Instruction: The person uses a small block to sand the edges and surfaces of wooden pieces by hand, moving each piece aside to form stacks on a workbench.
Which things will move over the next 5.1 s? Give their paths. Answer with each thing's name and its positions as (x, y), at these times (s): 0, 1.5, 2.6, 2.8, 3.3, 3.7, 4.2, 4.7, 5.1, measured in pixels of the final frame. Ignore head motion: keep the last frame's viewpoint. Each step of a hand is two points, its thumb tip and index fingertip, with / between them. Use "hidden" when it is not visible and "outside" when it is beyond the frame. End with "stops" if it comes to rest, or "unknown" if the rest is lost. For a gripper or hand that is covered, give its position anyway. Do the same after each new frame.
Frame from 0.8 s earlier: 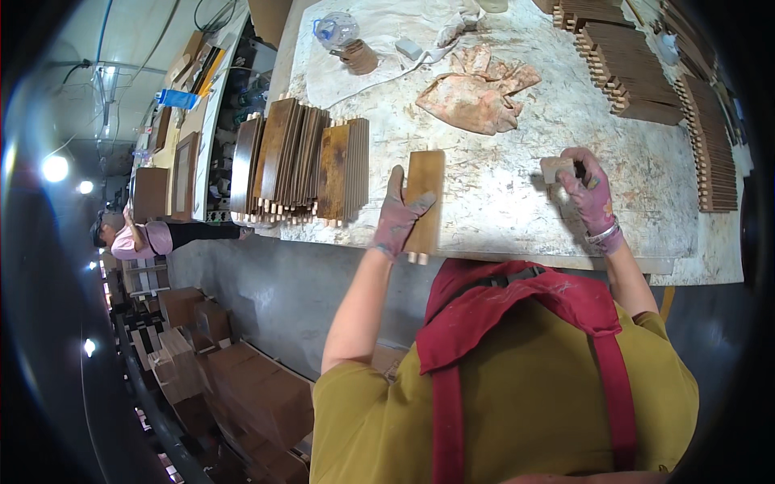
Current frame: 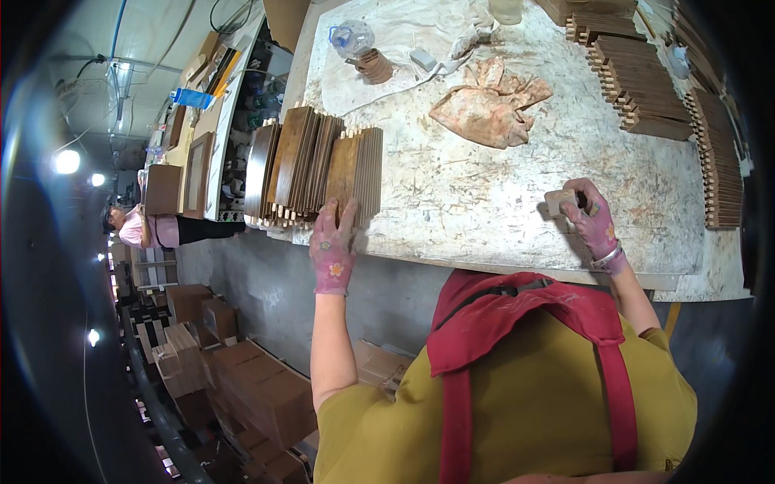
small sanding block: (559, 202) (406, 59) (397, 44) (399, 49) (396, 43) (395, 49) (417, 40) (393, 52) (380, 45)
flat wooden applicator stick: (355, 60) (371, 56) (350, 49) (350, 48) (363, 51) (354, 46) (350, 48) (347, 41) (354, 44)
left hand: (356, 234)/(349, 201) (358, 47)/(358, 47) (340, 53)/(341, 50) (338, 54)/(337, 49) (352, 48)/(348, 47) (342, 51)/(342, 49) (336, 48)/(338, 49) (321, 47)/(327, 49) (328, 53)/(334, 52)
right hand: (563, 203)/(564, 189) (406, 58)/(414, 54) (400, 43)/(400, 41) (402, 47)/(403, 45) (398, 41)/(402, 42) (397, 46)/(402, 45) (421, 36)/(419, 39) (402, 52)/(392, 54) (387, 45)/(369, 51)

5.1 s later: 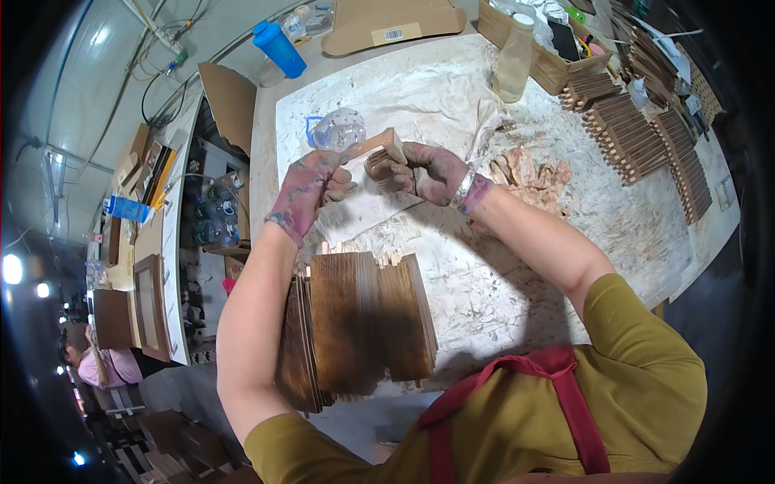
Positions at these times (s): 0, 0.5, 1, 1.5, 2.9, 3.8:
flat wooden applicator stick: (366, 146) (371, 145) (358, 148) (378, 157) (374, 169) (370, 161)
left hand: (330, 161)/(337, 159) (334, 162)/(338, 159) (339, 148)/(340, 155) (365, 162)/(361, 153) (353, 163)/(354, 163) (363, 151)/(353, 161)
right hand: (404, 146)/(381, 155) (399, 149)/(383, 157) (412, 139)/(408, 137) (394, 130)/(391, 126) (405, 145)/(403, 143) (405, 161)/(395, 153)

